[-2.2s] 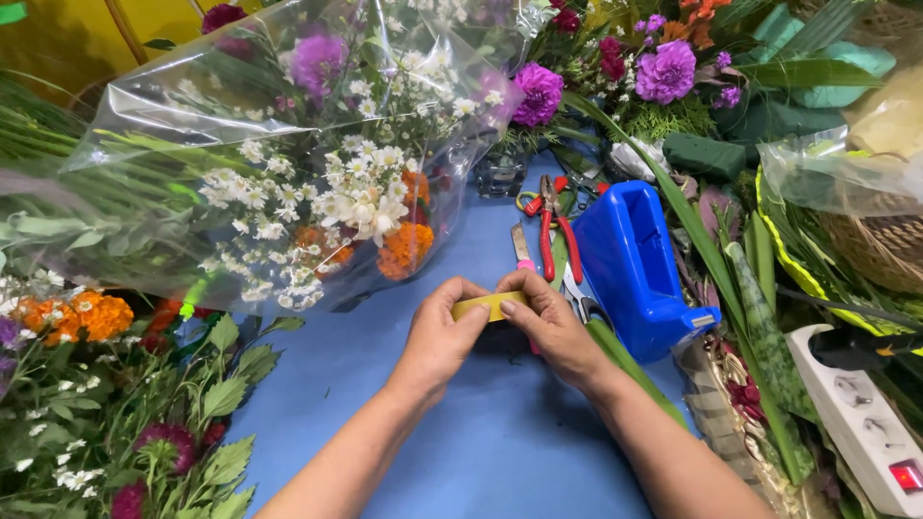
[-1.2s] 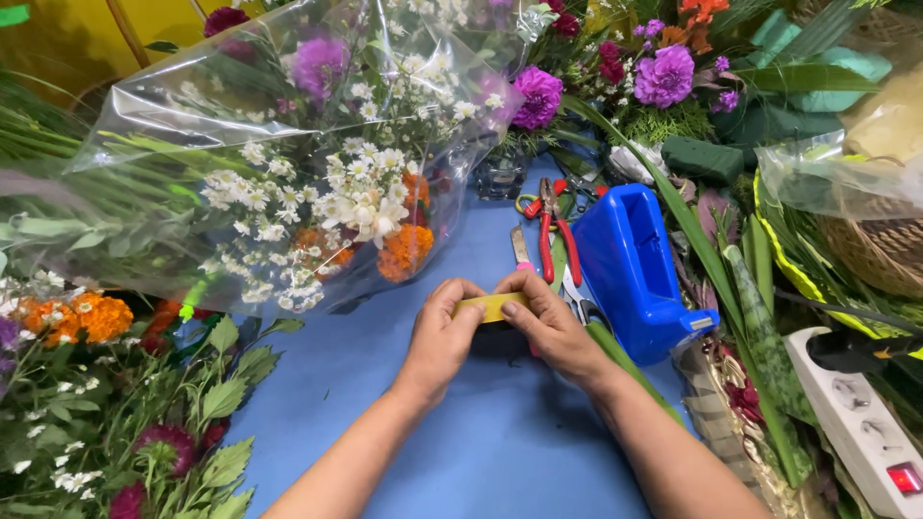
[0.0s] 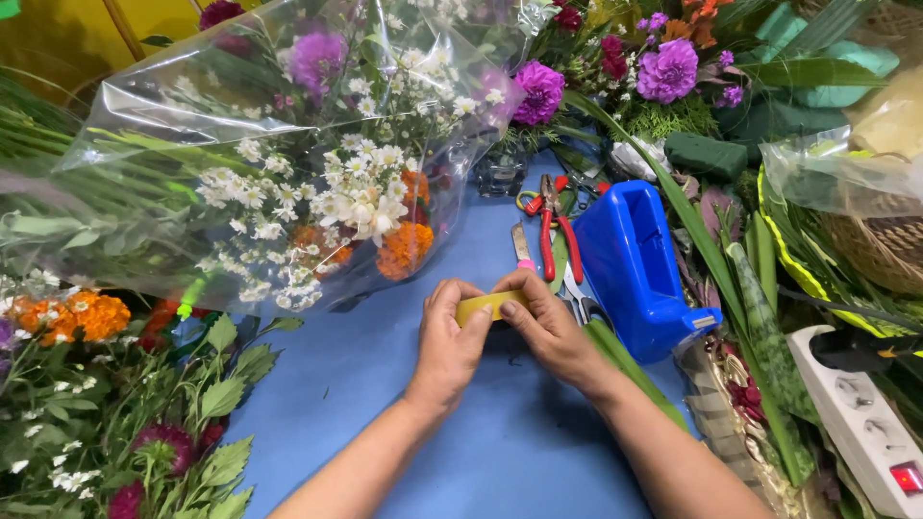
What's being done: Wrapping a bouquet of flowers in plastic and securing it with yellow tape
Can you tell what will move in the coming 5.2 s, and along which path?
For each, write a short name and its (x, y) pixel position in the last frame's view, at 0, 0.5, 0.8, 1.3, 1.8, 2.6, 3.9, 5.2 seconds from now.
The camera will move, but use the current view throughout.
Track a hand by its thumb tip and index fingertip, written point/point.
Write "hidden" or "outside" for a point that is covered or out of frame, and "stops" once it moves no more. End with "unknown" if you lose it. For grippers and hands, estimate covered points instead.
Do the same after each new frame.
pink-handled knife: (525, 264) (525, 264) (525, 264) (525, 264) (525, 264) (525, 264) (562, 276) (550, 327)
left hand: (489, 310)/(484, 303) (487, 308)/(480, 307) (486, 306)/(480, 306) (486, 306)/(484, 302) (483, 306)/(480, 306) (490, 314)/(489, 297) (504, 308)/(481, 282) (505, 312)/(491, 284)
right hand: (505, 302)/(492, 291) (501, 306)/(489, 290) (500, 306)/(489, 289) (506, 302)/(491, 286) (500, 307)/(488, 289) (508, 299)/(492, 283) (565, 297)/(543, 249) (568, 352)/(540, 308)

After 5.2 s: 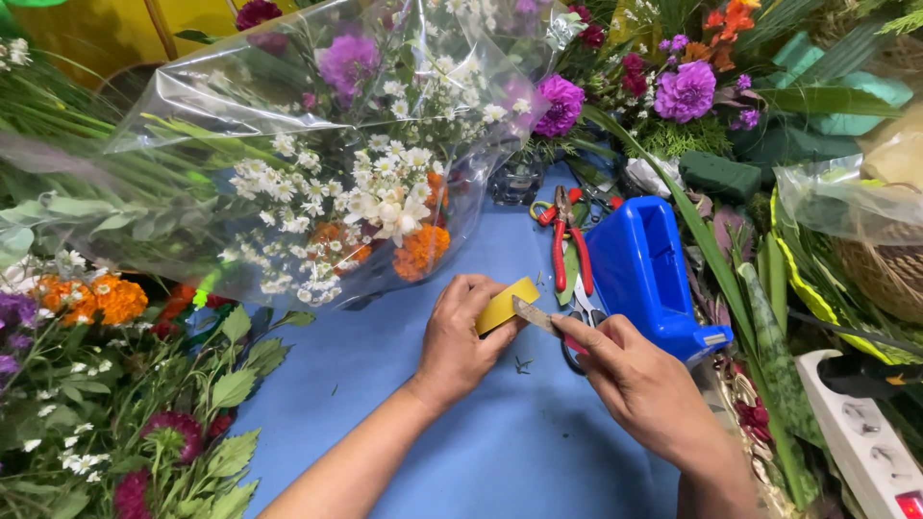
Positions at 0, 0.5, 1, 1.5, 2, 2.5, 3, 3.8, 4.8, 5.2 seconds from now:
pink-handled knife: (565, 336) (538, 320) (532, 317) (530, 314) (528, 313) (524, 311) stops
right hand: (583, 362)/(556, 316) (566, 357)/(543, 311) (557, 351)/(536, 306) (549, 347)/(535, 300) (552, 350)/(533, 300) (551, 348)/(532, 298) (548, 347)/(533, 300) (543, 346)/(529, 297) stops

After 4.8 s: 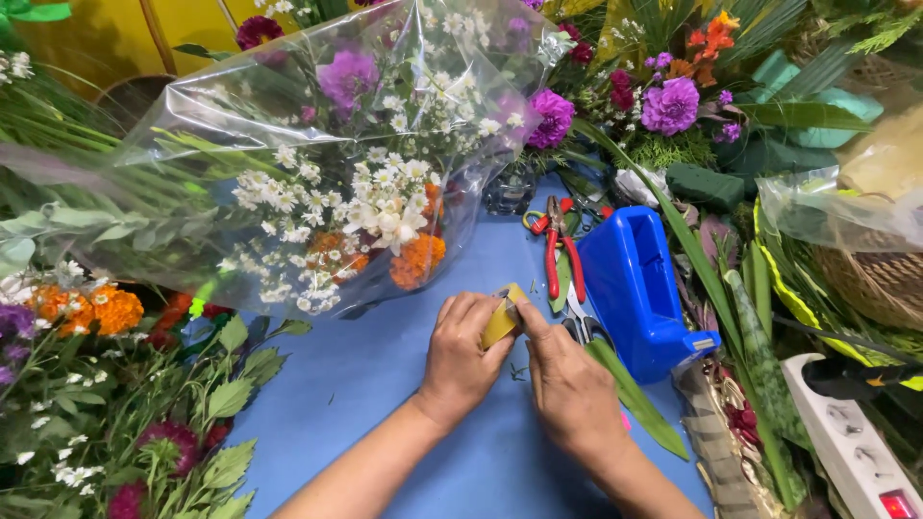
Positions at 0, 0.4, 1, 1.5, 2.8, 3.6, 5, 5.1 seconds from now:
yellow tape roll: (502, 316) (499, 314) (493, 321) (490, 319) (499, 322) (505, 323) (511, 320) (517, 326)
pink-handled knife: (515, 313) (510, 312) (520, 318) (518, 315) (538, 315) (542, 319) (568, 315) (563, 311)
left hand: (511, 331)/(505, 304) (510, 326)/(505, 306) (511, 334)/(506, 316) (508, 332)/(501, 315) (512, 328)/(508, 314) (517, 332)/(507, 317) (509, 318)/(516, 292) (515, 321)/(524, 299)
right hand: (532, 347)/(523, 299) (534, 344)/(522, 299) (530, 345)/(521, 299) (529, 343)/(519, 300) (532, 342)/(525, 297) (532, 337)/(533, 304) (543, 322)/(559, 292) (535, 316)/(553, 284)

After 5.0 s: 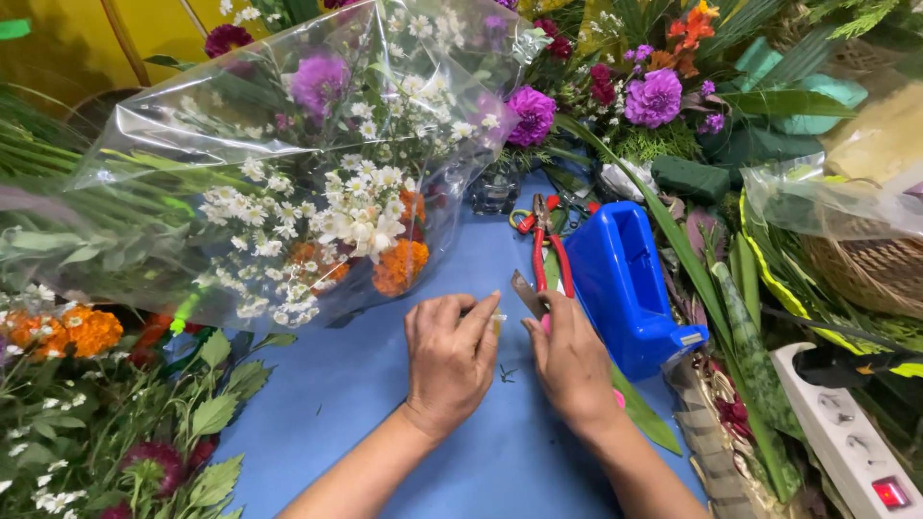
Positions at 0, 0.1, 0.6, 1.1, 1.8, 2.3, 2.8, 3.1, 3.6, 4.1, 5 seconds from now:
yellow tape roll: (495, 323) (501, 329) (497, 323) (493, 316) (505, 320) (506, 328) (510, 335) (509, 332) (516, 335) (615, 291) (666, 256)
left hand: (493, 321)/(499, 295) (499, 324)/(507, 302) (503, 340)/(515, 302) (511, 324)/(483, 295) (528, 359)/(503, 291) (531, 370)/(505, 285) (534, 386)/(513, 288) (540, 379)/(492, 280) (546, 379)/(489, 288) (645, 360)/(593, 228) (678, 303)/(653, 201)
right hand: (530, 323)/(545, 292) (521, 317)/(539, 284) (514, 335)/(508, 328) (524, 327)/(519, 326) (537, 324)/(531, 321) (543, 317)/(536, 318) (555, 305)/(546, 313) (559, 302)/(549, 307) (547, 312)/(541, 316) (680, 274)/(674, 275) (715, 240)/(711, 239)

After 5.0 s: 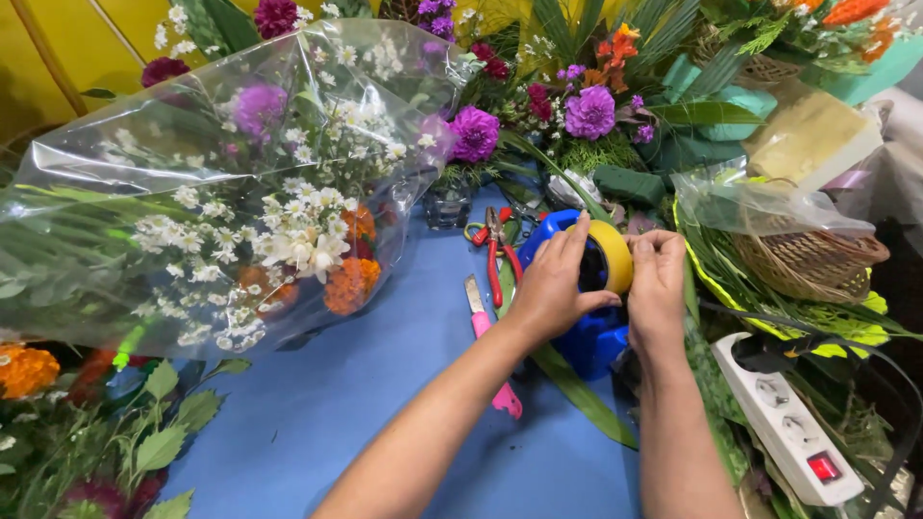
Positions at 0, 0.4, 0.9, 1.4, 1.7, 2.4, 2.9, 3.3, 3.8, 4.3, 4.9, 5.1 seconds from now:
left hand: (619, 303)/(588, 209) (602, 302)/(580, 215) (599, 308)/(599, 235) (600, 316)/(580, 227) (600, 323)/(578, 233) (599, 302)/(573, 224) (604, 321)/(589, 232) (606, 328)/(590, 235) (587, 317)/(593, 240) (585, 317)/(614, 266) (587, 317)/(588, 243) (591, 297)/(590, 267)
right hand: (649, 242)/(646, 241) (633, 242)/(627, 243) (640, 257)/(637, 257) (630, 274)/(623, 276) (632, 282)/(625, 285) (623, 272)/(617, 275) (637, 288)/(630, 291) (643, 306)/(636, 306) (639, 327)/(631, 323) (655, 345)/(643, 338) (669, 343)/(662, 336) (649, 334)/(644, 325)

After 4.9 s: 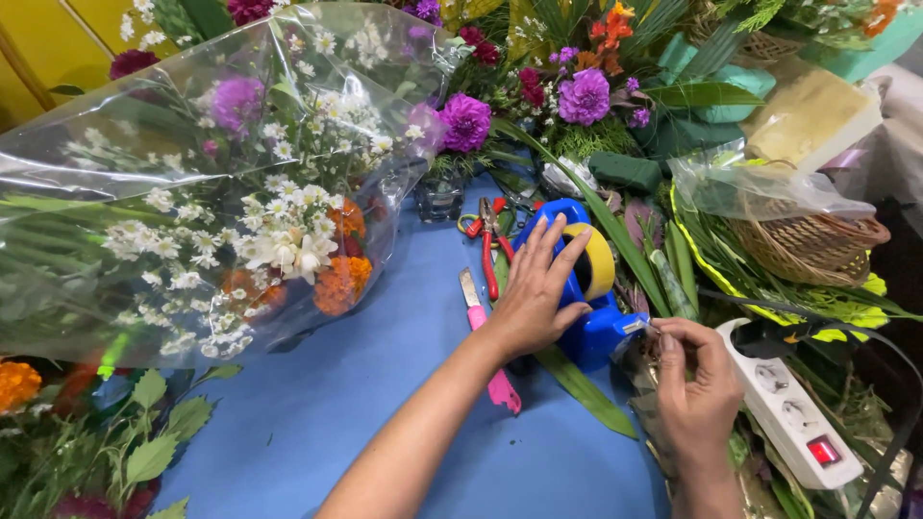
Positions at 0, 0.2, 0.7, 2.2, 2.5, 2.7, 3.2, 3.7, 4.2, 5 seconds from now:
plastic-wrapped flower bouquet: (222, 199) (222, 199) (222, 199) (222, 199) (222, 199) (227, 198) (247, 203) (307, 216) (305, 208) (305, 208)
small piece of clear tape: hidden (632, 326) (546, 336) (341, 401) hidden hidden hidden hidden hidden hidden
left hand: (586, 310)/(586, 235) (591, 291)/(590, 260) (540, 328)/(539, 328) (308, 402)/(327, 389) (277, 375)/(273, 357) (269, 353)/(291, 350) (304, 354)/(321, 355) (340, 376)/(357, 377) (333, 389)/(339, 370) (340, 405)/(353, 370)
right hand: (672, 337)/(664, 329) (652, 328)/(646, 319) (567, 344)/(560, 332) (446, 327)/(430, 310) (422, 288)/(411, 252) (391, 275)/(379, 236) (381, 274)/(374, 257) (404, 274)/(403, 280) (431, 363)/(426, 353) (372, 405)/(358, 381)

